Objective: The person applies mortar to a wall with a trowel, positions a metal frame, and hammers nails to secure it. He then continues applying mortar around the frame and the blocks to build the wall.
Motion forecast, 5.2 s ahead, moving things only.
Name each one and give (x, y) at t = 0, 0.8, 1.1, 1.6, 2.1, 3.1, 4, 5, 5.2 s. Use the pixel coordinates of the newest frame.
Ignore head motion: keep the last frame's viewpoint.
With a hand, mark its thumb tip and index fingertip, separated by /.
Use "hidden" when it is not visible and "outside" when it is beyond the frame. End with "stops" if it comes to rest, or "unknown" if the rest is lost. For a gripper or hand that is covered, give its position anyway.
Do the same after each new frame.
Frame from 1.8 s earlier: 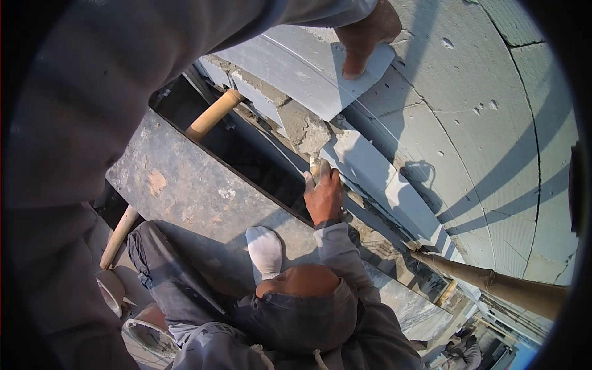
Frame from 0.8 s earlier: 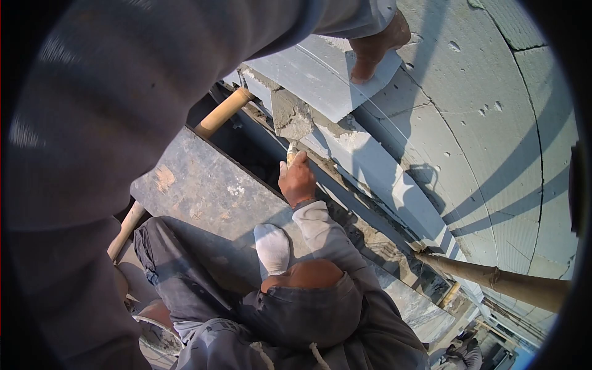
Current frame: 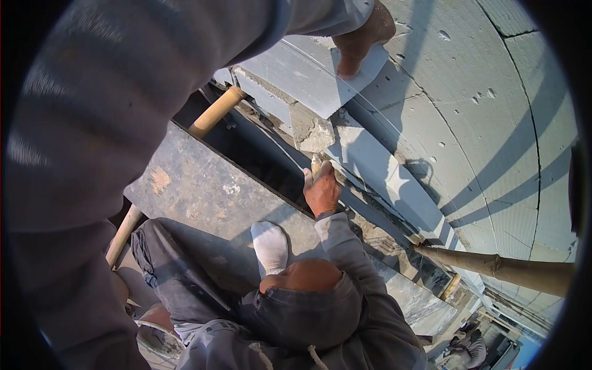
mortar trowel with wooden handle: (313, 139) (318, 173) (308, 183) (317, 180) (305, 175) (120, 219) (163, 324) stops
claw hammer: hidden hidden hidden hidden hidden hidden (163, 365) outside (122, 369)
light grey aerated concrete block: hidden (309, 73) (307, 83) (306, 86) (183, 39) stops
right hand: (306, 170)/(323, 165) (309, 214)/(321, 208) (303, 224)/(315, 221) (306, 220)/(318, 218) (302, 222)/(314, 215) (129, 252)/(127, 240) (140, 293)/(141, 288) outside/(130, 361) outside/(122, 359)

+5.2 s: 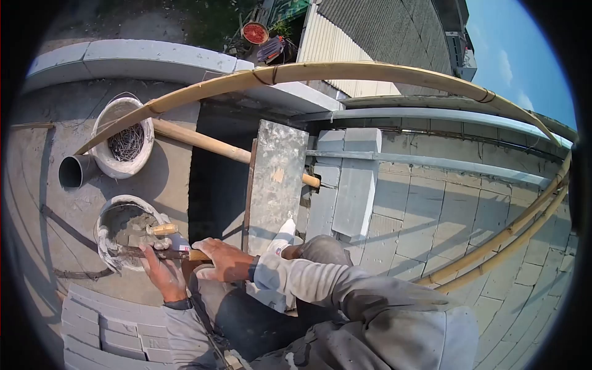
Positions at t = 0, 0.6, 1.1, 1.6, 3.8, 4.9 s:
claw hammer: (150, 253) (291, 183) (283, 193) stops
light grey aerated concrete block: (357, 182) (357, 182) (357, 182) (350, 199) (350, 203) (351, 190)
left hand: (140, 250)/(144, 239) (296, 172)/(288, 174) (370, 141)/(358, 135) (380, 114)/(375, 105) (377, 136)/(375, 130) (372, 131)/(370, 125)
right hand: (200, 272)/(196, 247) (286, 203)/(288, 201) (325, 204)/(321, 202) (333, 233)/(338, 237) (331, 228)/(335, 229) (280, 190)/(282, 187)

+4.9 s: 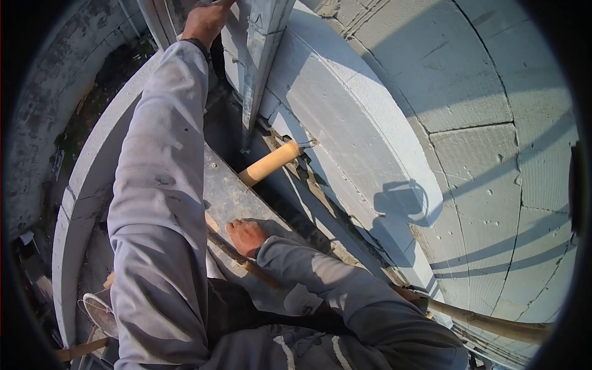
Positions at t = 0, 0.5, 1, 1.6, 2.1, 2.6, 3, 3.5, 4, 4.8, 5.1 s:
claw hammer: (228, 249) (221, 232) (445, 101) (343, 17) outside outside outside (361, 13) (367, 26) (425, 76) (444, 98)
light grey aerated concrete block: (344, 120) (339, 109) (342, 104) (335, 108) (333, 104) (333, 106) (334, 106) (343, 110) (340, 112) (364, 124) (349, 115)
right hand: (227, 241)/(232, 228) (234, 245)/(234, 234) (448, 184)/(409, 195) (367, 34)/(383, 54) (400, 13)/(401, 27) (400, 2)/(399, 29) (379, 21)/(390, 38) (380, 34)/(389, 50) (375, 35)/(388, 55) (367, 35)/(385, 59) (419, 9)/(418, 40)

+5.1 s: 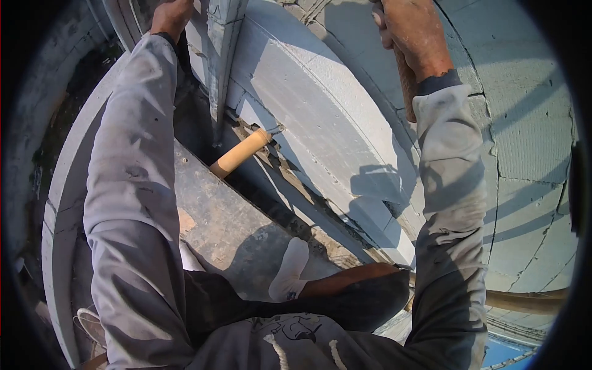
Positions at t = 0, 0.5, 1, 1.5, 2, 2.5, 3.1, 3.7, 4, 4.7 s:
claw hammer: (404, 69) outside outside (264, 178) (229, 232) (231, 239) stops
thin white guide string: hidden hidden hidden hidden hidden (275, 38) (215, 14) (214, 13) (221, 18) (237, 42)
left hand: outside outside outside (169, 9)/(164, 20) (164, 5)/(172, 16) outside/(200, 9) (212, 20)/(209, 10) outside outside (205, 9)/(216, 9)
right hand: outside/(379, 18) outside/(370, 20) (350, 9)/(362, 37) (261, 213)/(275, 223) (228, 248)/(243, 249) (235, 103)/(240, 97) (236, 43)/(243, 36) outside outside/(241, 3) (262, 39)/(274, 44)

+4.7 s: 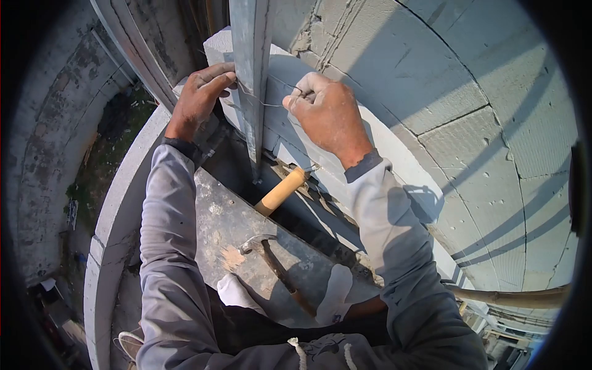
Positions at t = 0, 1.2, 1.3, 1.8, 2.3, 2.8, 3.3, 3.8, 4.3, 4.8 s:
thin white guide string: (266, 104) (225, 104) (225, 103) (227, 106) (233, 136) (263, 100) (276, 73) (261, 83) (253, 83) (252, 80)
left hand: (231, 73)/(240, 69) (229, 74)/(231, 68) (229, 74)/(233, 68) (228, 76)/(231, 72) (230, 86)/(237, 75) (238, 97)/(229, 79) (264, 97)/(240, 82) (262, 92)/(236, 83) (266, 93)/(235, 81) (261, 92)/(234, 79)
right hand: (288, 100)/(298, 102) (218, 139)/(219, 136) (222, 142)/(219, 138) (226, 142)/(223, 138) (254, 165)/(258, 165) (312, 111)/(317, 113) (308, 60)/(309, 53) (259, 41)/(258, 37) (239, 46)/(230, 48) (238, 46)/(229, 45)

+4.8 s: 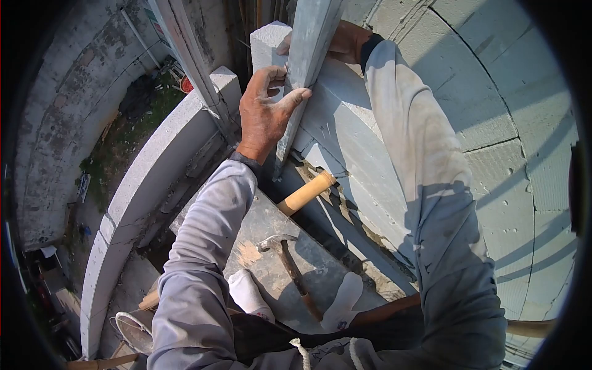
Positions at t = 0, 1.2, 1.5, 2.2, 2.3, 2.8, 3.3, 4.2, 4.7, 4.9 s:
thin white guide string: (294, 79) (302, 93) (299, 103) (291, 189) (304, 193) (341, 191) (419, 193) stops
left hand: (311, 94)/(284, 76) (306, 93)/(290, 86) (306, 93)/(290, 86) (312, 91)/(281, 70) (305, 89)/(275, 68) (283, 110)/(272, 91) (285, 149)/(284, 154) (418, 177)/(418, 163) (419, 165)/(425, 159) (416, 157)/(423, 152)
right hand: (290, 43)/(279, 40) (329, 124)/(328, 114) (312, 147)/(313, 140) (293, 230)/(294, 224) (296, 260)/(295, 255) (326, 264)/(327, 260) (373, 275)/(374, 273) (349, 266)/(351, 264) (341, 287)/(345, 279) (296, 278)/(304, 271)

